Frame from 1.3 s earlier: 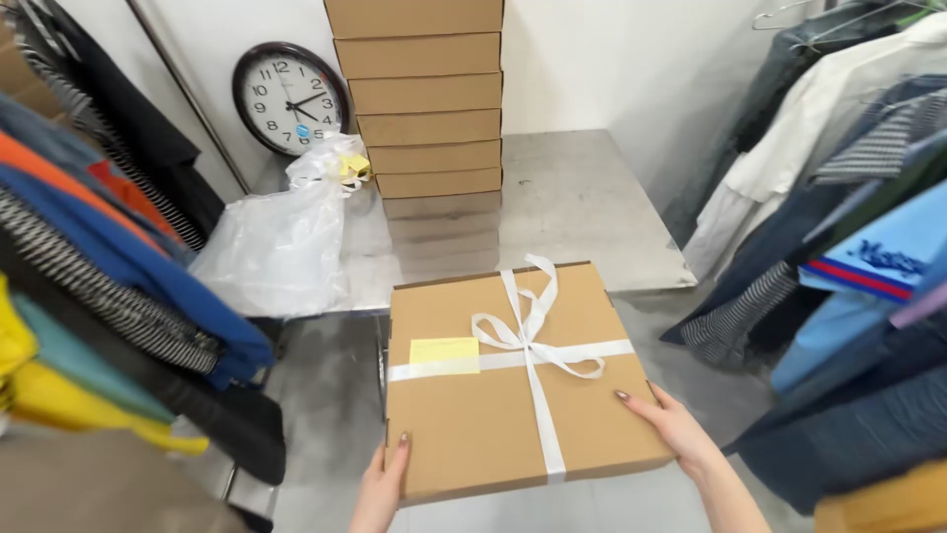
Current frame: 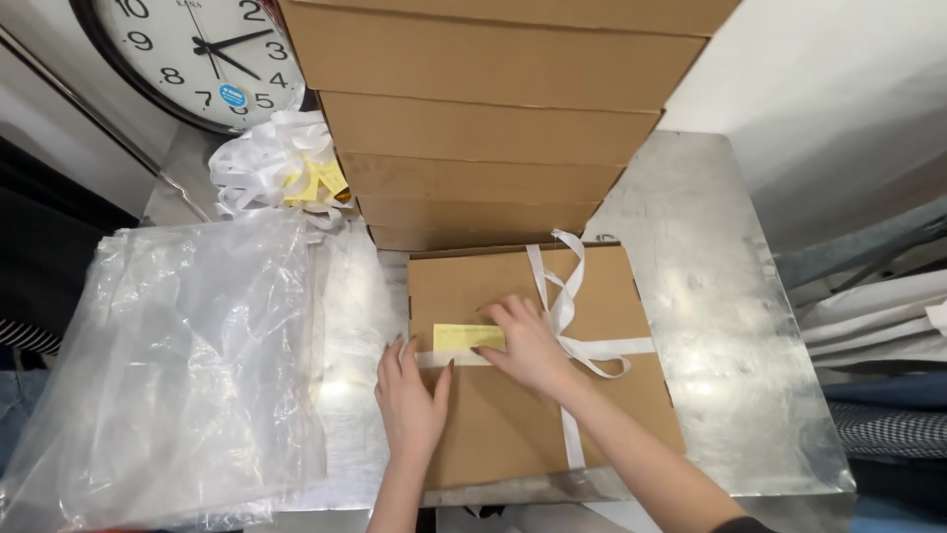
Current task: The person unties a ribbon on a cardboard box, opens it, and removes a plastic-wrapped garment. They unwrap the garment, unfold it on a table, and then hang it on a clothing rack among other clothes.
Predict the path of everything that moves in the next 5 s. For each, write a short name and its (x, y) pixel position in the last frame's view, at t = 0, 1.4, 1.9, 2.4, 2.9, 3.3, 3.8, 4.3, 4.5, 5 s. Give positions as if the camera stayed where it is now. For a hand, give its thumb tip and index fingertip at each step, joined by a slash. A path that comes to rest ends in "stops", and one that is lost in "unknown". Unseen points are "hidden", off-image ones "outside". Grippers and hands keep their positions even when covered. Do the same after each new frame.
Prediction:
white ribbon: (562, 338) (537, 312) (547, 314) (549, 326) (568, 327) (634, 284) (649, 268) (622, 298) (623, 293) (614, 323)
yellow paper note: (468, 339) (255, 125) (280, 146) stops
left hand: (446, 366)/(417, 340) (272, 167)/(274, 191) (477, 310)/(474, 304) (475, 319)/(475, 313) (474, 320)/(476, 314) (475, 319)/(479, 312) (474, 320)/(478, 312) (473, 320)/(478, 313) (471, 320)/(476, 313) (485, 323)/(482, 314)
right hand: (479, 350)/(481, 317) (526, 292)/(525, 277) (545, 263)/(566, 294) (572, 265)/(566, 269) (608, 281)/(605, 281) outside outside (615, 314)/(625, 324) (629, 309)/(618, 304) outside

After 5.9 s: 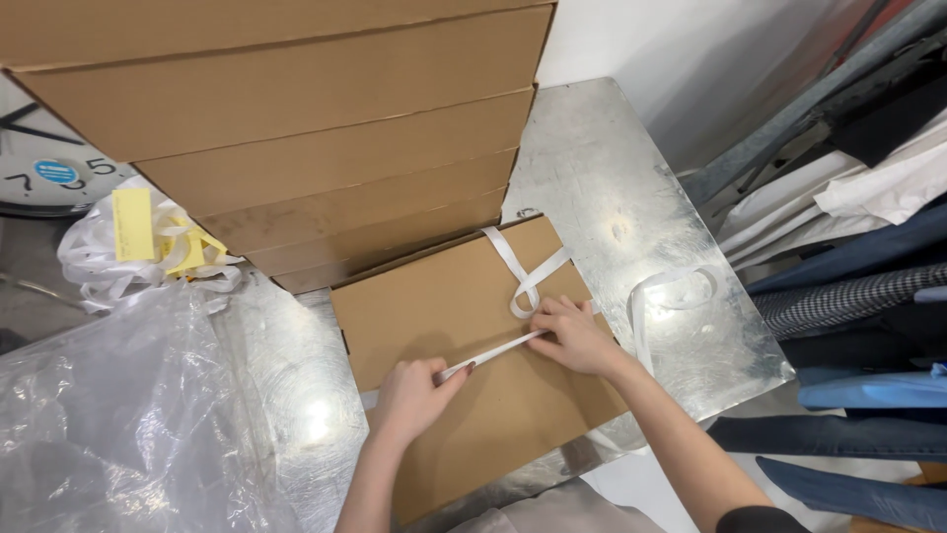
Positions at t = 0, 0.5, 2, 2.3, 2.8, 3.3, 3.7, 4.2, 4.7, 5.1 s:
white ribbon: (521, 326) (487, 304) (434, 315) (470, 333) (483, 303) (460, 328) (415, 311) (401, 350) (476, 294) (417, 318)
left hand: (467, 368)/(435, 398) (351, 381)/(339, 416) (388, 296)/(429, 343) (549, 370)/(538, 366) (491, 312)/(494, 334) (437, 310)/(475, 321) (460, 340)/(471, 381) (405, 336)/(449, 343) (540, 386)/(505, 303) (429, 307)/(470, 348)
right hand: (529, 340)/(540, 345) (619, 248)/(630, 281) (556, 296)/(554, 323) (468, 326)/(510, 388) (494, 307)/(468, 230) (559, 291)/(595, 353) (408, 315)/(407, 347) (491, 326)/(519, 360) (624, 160)/(582, 54) (487, 337)/(467, 278)

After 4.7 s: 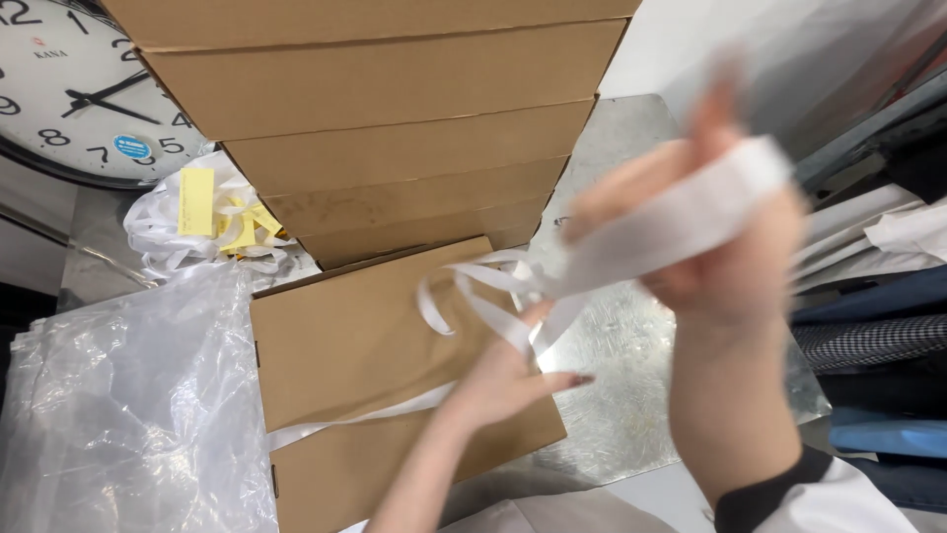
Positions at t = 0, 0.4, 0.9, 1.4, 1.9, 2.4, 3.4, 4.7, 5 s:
flat brown cardboard box: (402, 378) (402, 378) (402, 378) (408, 382) (501, 353) (508, 352) (527, 346) (519, 366) (519, 366)
white ribbon: (540, 281) (472, 303) (442, 332) (400, 380) (477, 359) (483, 366) (517, 340) (420, 437) (407, 401)
left hand: (586, 379)/(551, 299) (484, 293)/(521, 337) (399, 358)/(426, 378) (258, 511)/(254, 510) (361, 448)/(388, 466) (406, 454)/(389, 455) (420, 447)/(407, 442) (373, 514)/(437, 493) (326, 505)/outside
right hand: (727, 153)/(698, 54) (535, 329)/(518, 271) (618, 362)/(640, 411) (577, 476)/(604, 512) (553, 486)/(589, 528) (617, 455)/(626, 482) (676, 415)/(668, 443) (303, 300)/(280, 339) (381, 312)/(366, 331)

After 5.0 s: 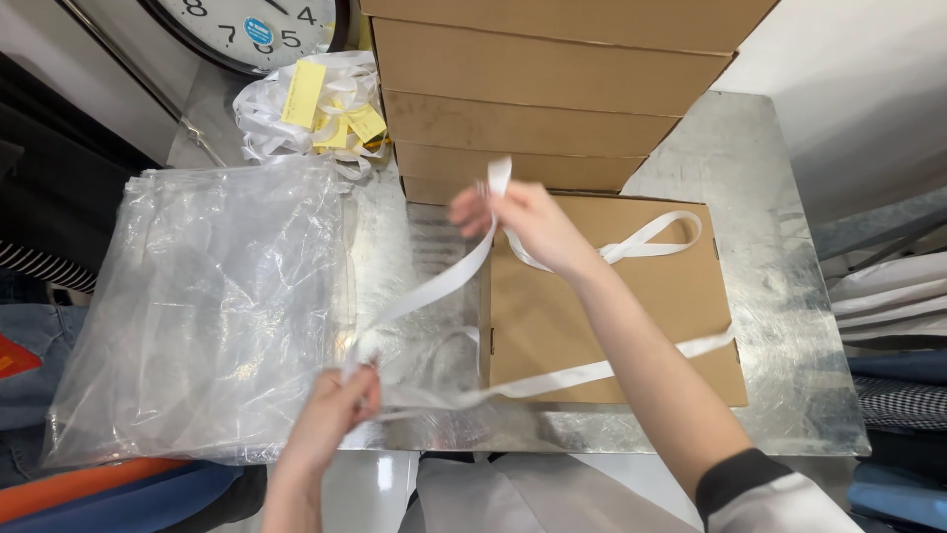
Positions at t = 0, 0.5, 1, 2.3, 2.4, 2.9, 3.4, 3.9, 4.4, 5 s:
flat brown cardboard box: (610, 299) (610, 299) (610, 299) (610, 299) (610, 299) (610, 299) (610, 299) (610, 299) (610, 299) (608, 230)
white ribbon: (473, 289) (416, 302) (394, 339) (432, 296) (404, 321) (439, 286) (473, 322) (249, 106) (326, 99) (314, 134)
left hand: (375, 367)/(367, 408) (333, 263)/(326, 344) (348, 379)/(350, 366) (416, 338)/(422, 343) (389, 325)/(400, 327) (383, 297)/(367, 302) (465, 310)/(467, 312) (258, 45)/(229, 47) (367, 117)/(328, 121) (475, 228)/(468, 243)
right hand: (480, 190)/(456, 211) (407, 411)/(404, 341) (400, 384)/(427, 403) (341, 328)/(327, 353) (406, 315)/(389, 328) (488, 284)/(493, 287) (395, 279)/(393, 291) (530, 227)/(517, 236) (664, 264)/(652, 258) (688, 235)/(664, 259)

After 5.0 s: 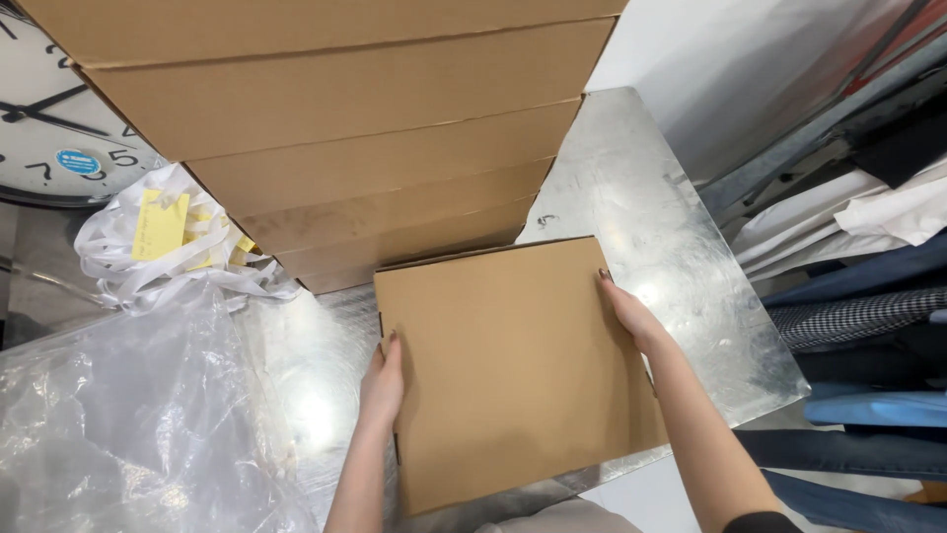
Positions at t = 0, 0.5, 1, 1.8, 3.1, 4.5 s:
flat brown cardboard box: (515, 370) (558, 365) (572, 412) (542, 388) (534, 359) (534, 359)
left hand: (392, 333)/(392, 340) (308, 485)/(336, 409) (383, 519)/(388, 444) (462, 526)/(441, 495) outside (378, 401)/(341, 386)
right hand: (601, 272)/(588, 293) (775, 304)/(706, 267) (756, 365)/(688, 330) (677, 414)/(662, 394) (830, 387)/(921, 322) (710, 284)/(743, 254)

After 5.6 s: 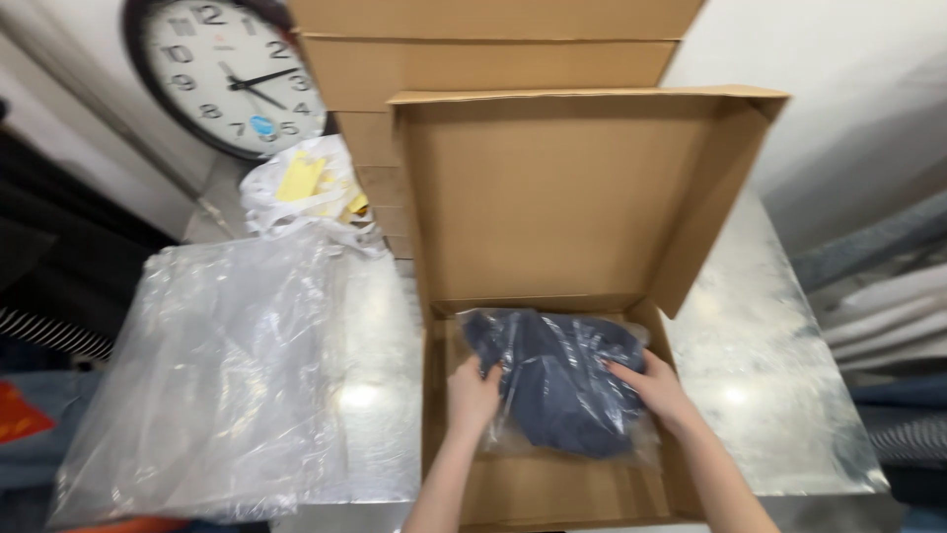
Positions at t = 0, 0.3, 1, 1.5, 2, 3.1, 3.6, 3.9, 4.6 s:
flat brown cardboard box: (555, 303) (555, 303) (555, 303) (555, 303) (556, 305) (555, 371) (589, 356) (592, 305) (599, 270)
navy garment in clear plastic bag: (559, 382) (531, 412) (296, 384) (280, 376) (326, 379) stops
left hand: (498, 362)/(492, 365) (427, 397)/(429, 399) (251, 408)/(204, 401) (324, 333)/(287, 317) (424, 229)/(416, 243) (442, 504)/(453, 447) (398, 447)/(409, 359) (395, 277)/(396, 320) (395, 236)/(378, 272)
right hand: (593, 366)/(607, 355) (597, 382)/(604, 354) (346, 360)/(368, 302) (477, 281)/(467, 251) (724, 212)/(715, 231) (709, 463)/(699, 421) (832, 406)/(776, 342) (823, 277)/(780, 245) (829, 242)/(787, 218)

